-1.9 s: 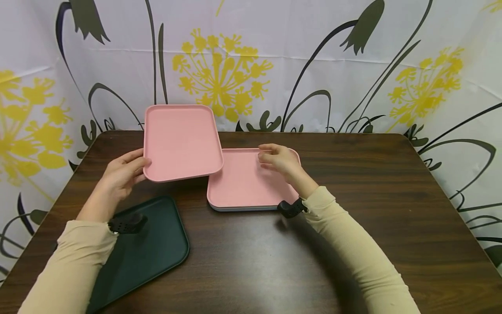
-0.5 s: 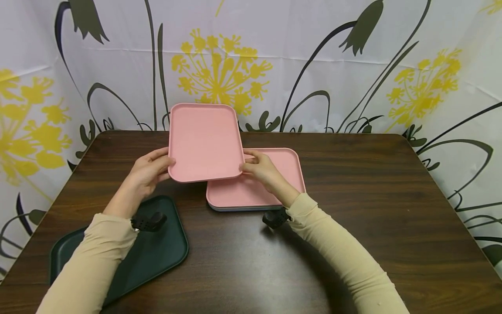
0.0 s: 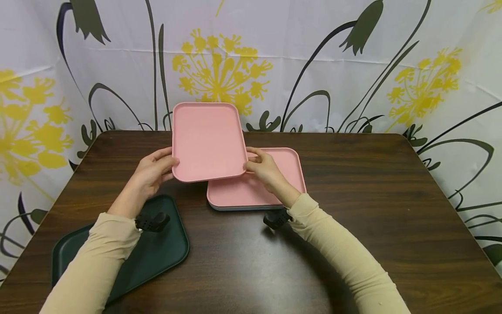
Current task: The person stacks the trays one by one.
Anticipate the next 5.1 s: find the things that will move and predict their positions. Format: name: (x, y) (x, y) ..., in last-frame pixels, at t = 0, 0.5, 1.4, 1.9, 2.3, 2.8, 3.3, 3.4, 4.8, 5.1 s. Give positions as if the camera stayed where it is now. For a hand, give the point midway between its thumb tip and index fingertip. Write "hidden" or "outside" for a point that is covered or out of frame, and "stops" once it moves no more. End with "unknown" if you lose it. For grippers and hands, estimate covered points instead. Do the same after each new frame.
pink tray: (209, 142) (213, 141) (221, 140) (227, 140) (232, 144) (239, 152) (241, 160) (241, 161) (239, 160) (239, 156)
left hand: (171, 154) (176, 154) (182, 152) (186, 150) (184, 148) (180, 142) (181, 140) (181, 139) (181, 143) (180, 144)
right hand: (236, 157) (240, 157) (248, 153) (254, 152) (262, 153) (272, 158) (273, 161) (273, 161) (275, 159) (277, 159)

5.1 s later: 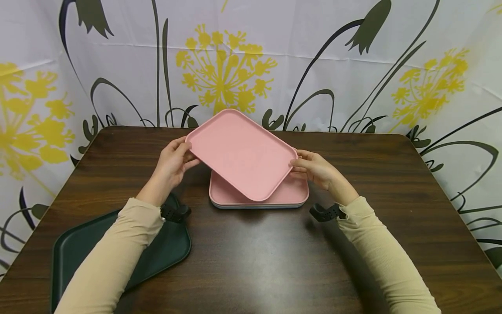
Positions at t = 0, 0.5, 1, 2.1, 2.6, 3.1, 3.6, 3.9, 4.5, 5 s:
pink tray: (242, 154) (244, 149) (249, 147) (253, 152) (252, 161) (253, 164) (253, 165) (255, 165) (258, 165) (259, 167)
left hand: (183, 141) (186, 140) (190, 144) (195, 148) (196, 148) (197, 149) (200, 151) (201, 153) (204, 156) (205, 159)
right hand: (280, 158) (282, 156) (287, 151) (292, 149) (291, 152) stops

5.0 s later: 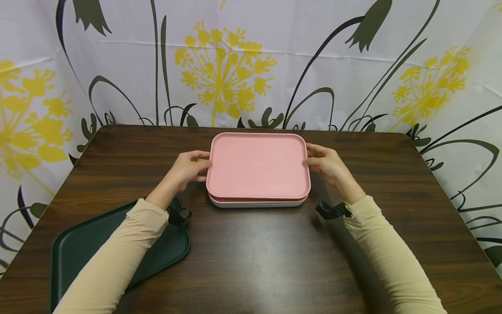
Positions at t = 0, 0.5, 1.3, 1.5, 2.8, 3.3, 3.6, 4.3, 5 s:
left hand: (204, 158) (204, 161) (205, 160) (205, 160) (205, 162) (205, 163) (206, 163) (205, 162) (194, 160)

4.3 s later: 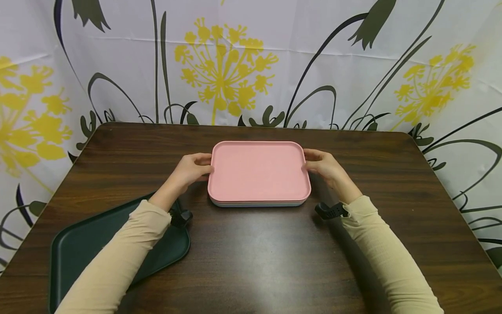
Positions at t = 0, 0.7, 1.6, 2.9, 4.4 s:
dark green tray: (122, 245) (122, 245) (122, 245) (122, 245) (130, 236)
left hand: (205, 161) (194, 159) (178, 163) (155, 179) (153, 184)

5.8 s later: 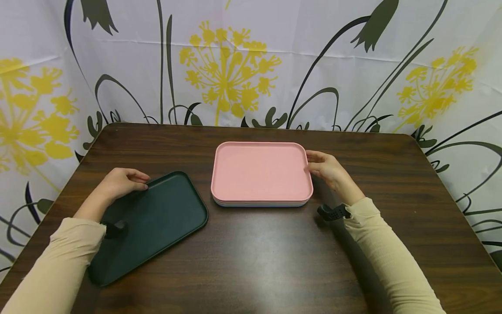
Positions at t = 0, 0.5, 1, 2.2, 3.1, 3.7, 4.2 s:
dark green tray: (144, 222) (144, 222) (153, 213) (160, 194) (157, 179) (158, 162) (159, 154)
left hand: (141, 183) (137, 186) (136, 179) (130, 170) (120, 160) (120, 151) (117, 146)

